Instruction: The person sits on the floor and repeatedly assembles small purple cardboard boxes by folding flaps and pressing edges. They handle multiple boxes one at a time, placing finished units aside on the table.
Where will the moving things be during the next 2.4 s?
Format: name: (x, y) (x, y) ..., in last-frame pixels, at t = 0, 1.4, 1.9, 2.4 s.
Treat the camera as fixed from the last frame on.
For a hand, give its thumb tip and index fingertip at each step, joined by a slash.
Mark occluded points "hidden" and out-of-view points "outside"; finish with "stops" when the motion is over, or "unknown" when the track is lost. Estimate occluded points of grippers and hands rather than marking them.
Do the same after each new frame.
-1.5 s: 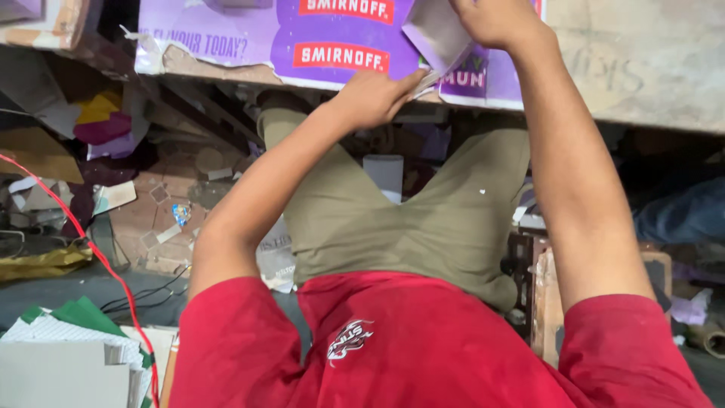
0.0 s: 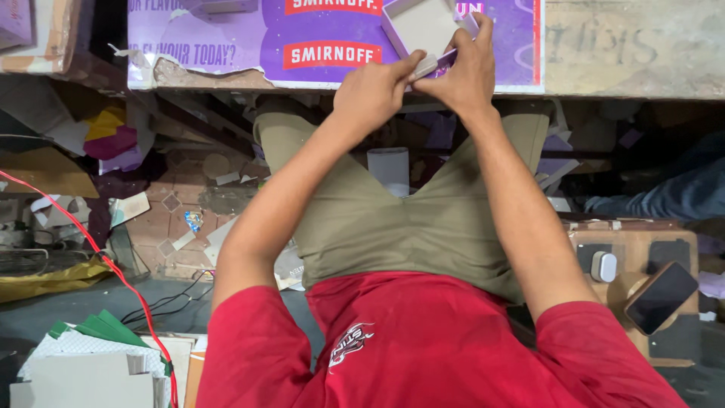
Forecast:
small purple cardboard box: (421, 28) (435, 23) (413, 47) (390, 49)
flat off-white creasing tool: (426, 65) (413, 11) hidden hidden
left hand: (405, 81)/(422, 53) (400, 26)/outside unknown
right hand: (416, 79)/(452, 55) (433, 40)/(426, 32) (443, 48)/(418, 48) (405, 77)/(399, 66)

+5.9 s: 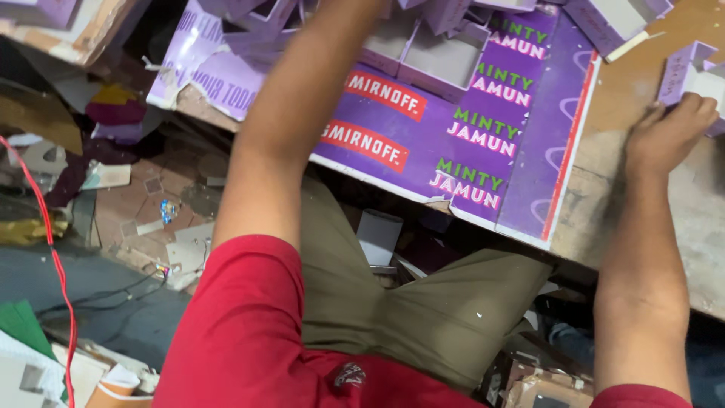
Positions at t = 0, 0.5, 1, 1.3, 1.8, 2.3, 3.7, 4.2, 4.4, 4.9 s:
small purple cardboard box: (697, 79) (697, 93) (554, 134) (440, 168) (389, 182) (380, 191) (399, 182) (398, 189) (399, 182) (445, 173)
flat off-white creasing tool: hidden (431, 144) (374, 209) (326, 207) (344, 194) (364, 179) hidden hidden hidden (373, 196)
right hand: (658, 123)/(671, 111) (694, 111)/(691, 101) (640, 201)/(629, 188) (477, 193)/(479, 179) (396, 191)/(396, 166) (370, 205)/(378, 189) (421, 188)/(432, 163) (416, 183)/(427, 173) (420, 175)/(428, 171) (501, 169)/(475, 165)

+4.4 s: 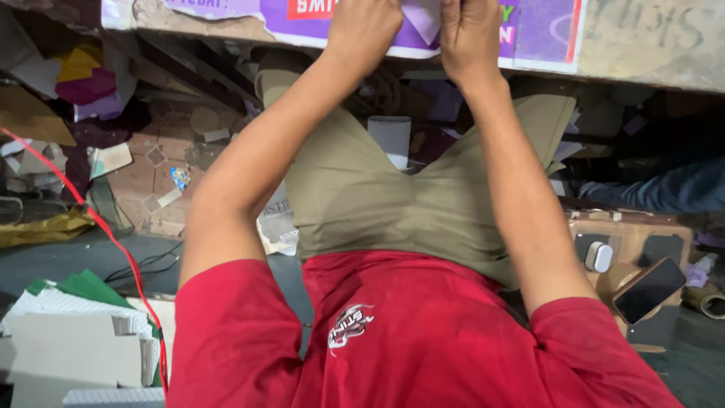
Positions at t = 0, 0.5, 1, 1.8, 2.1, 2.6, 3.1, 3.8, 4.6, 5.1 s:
small purple cardboard box: (423, 18) (464, 12) (462, 19) (463, 23) (449, 24) (444, 20) (445, 12) (445, 6) (440, 12) (450, 28)
flat off-white creasing tool: hidden (402, 29) (416, 24) (436, 17) (441, 22) (452, 31) (463, 40) outside outside outside
left hand: (385, 16)/(387, 7) (386, 58)/(387, 22) (379, 39)/outside (412, 40)/(422, 18) (354, 14)/(356, 2) (424, 74)/(455, 41) (449, 54)/(462, 19) (360, 17)/outside outside (435, 9)/outside
right hand: outside outside (447, 65)/(487, 27) (454, 57)/(492, 5) (447, 60)/(488, 20) (450, 54)/(487, 6) (448, 56)/(485, 25) (431, 59)/(478, 25) (464, 18)/(442, 6) (469, 17)/(452, 22)

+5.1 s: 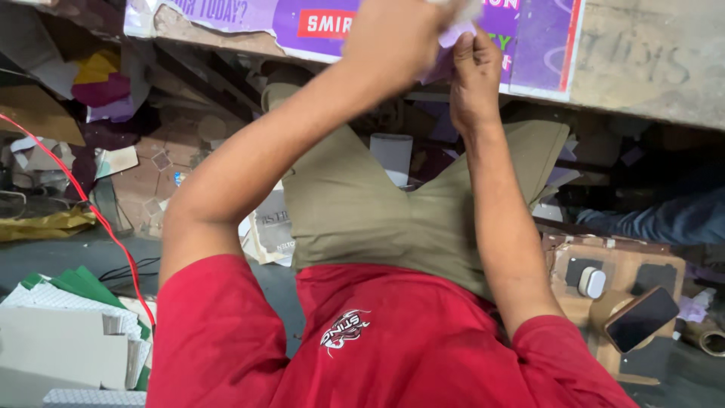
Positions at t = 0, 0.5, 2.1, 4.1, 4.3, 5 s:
small purple cardboard box: (453, 43) (408, 40) (162, 5) stops
small purple cardboard box: hidden hidden hidden (408, 21) (394, 11) (400, 22)
flat off-white creasing tool: (464, 11) hidden (143, 77) hidden hidden hidden
left hand: (437, 23)/(432, 14) (382, 7)/(362, 1) (156, 100)/(119, 60) (381, 49)/(387, 16) (401, 59)/(410, 45) (361, 28)/(366, 11)
right hand: (469, 33)/(454, 36) (436, 65)/(430, 42) unknown

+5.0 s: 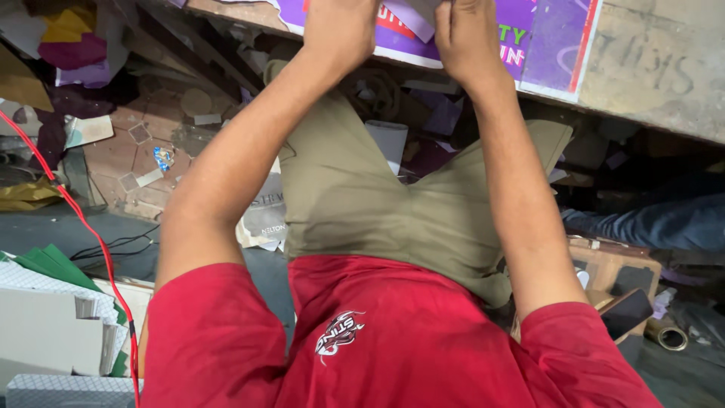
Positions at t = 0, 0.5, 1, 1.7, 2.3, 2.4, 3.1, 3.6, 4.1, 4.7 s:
small purple cardboard box: (412, 16) (423, 10) (446, 10) (445, 17) (438, 12) (439, 12) (439, 13) (440, 16) (434, 11) (441, 5)
flat off-white creasing tool: hidden hidden hidden (397, 9) (462, 78) (451, 65) (441, 45) outside (438, 44) (349, 4)
left hand: (370, 18)/(377, 1) (411, 41)/(421, 19) (363, 8)/outside (383, 35)/outside (426, 105)/(456, 61) (426, 86)/(445, 45) (428, 60)/(438, 28) (352, 1)/outside (422, 55)/(430, 23) (341, 20)/outside
right hand: (443, 3)/outside outside/(450, 6) (444, 44)/outside (417, 58)/(474, 31) (415, 63)/(470, 36) (416, 58)/(470, 33) (424, 60)/(471, 31) (417, 61)/(473, 30) (417, 62)/(464, 31) (421, 62)/(454, 30)

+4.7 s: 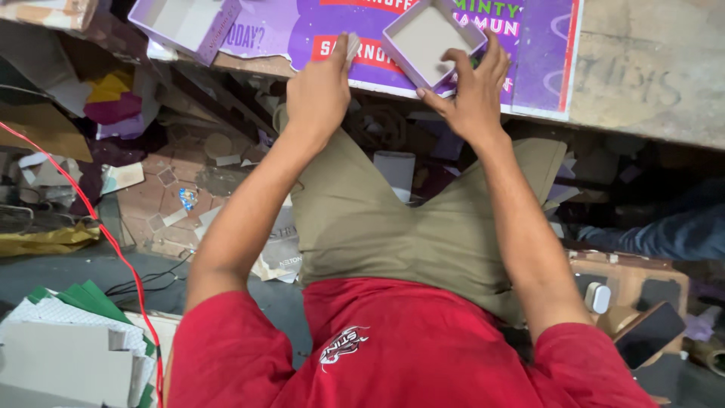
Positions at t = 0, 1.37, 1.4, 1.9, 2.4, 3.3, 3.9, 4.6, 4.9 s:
small purple cardboard box: (434, 41) (444, 58) (446, 59) (447, 57) (440, 40) (207, 67) (201, 48) (168, 15) (168, 15)
flat off-white creasing tool: (351, 48) hidden hidden hidden (383, 34) (226, 81) (180, 50) (295, 49) (405, 7)
left hand: (345, 62)/(345, 29) (419, 29)/(420, 24) (419, 29)/(420, 24) (421, 43)/(427, 23) (398, 42)/(386, 19) (230, 97)/(211, 76) (186, 40)/(174, 41) (301, 55)/(274, 14) outside
right hand: (420, 92)/(448, 61) (476, 55)/(451, 43) (478, 55)/(452, 43) (469, 60)/(446, 55) (408, 94)/(434, 45) (408, 107)/(477, 39) (404, 101)/(461, 46) stops

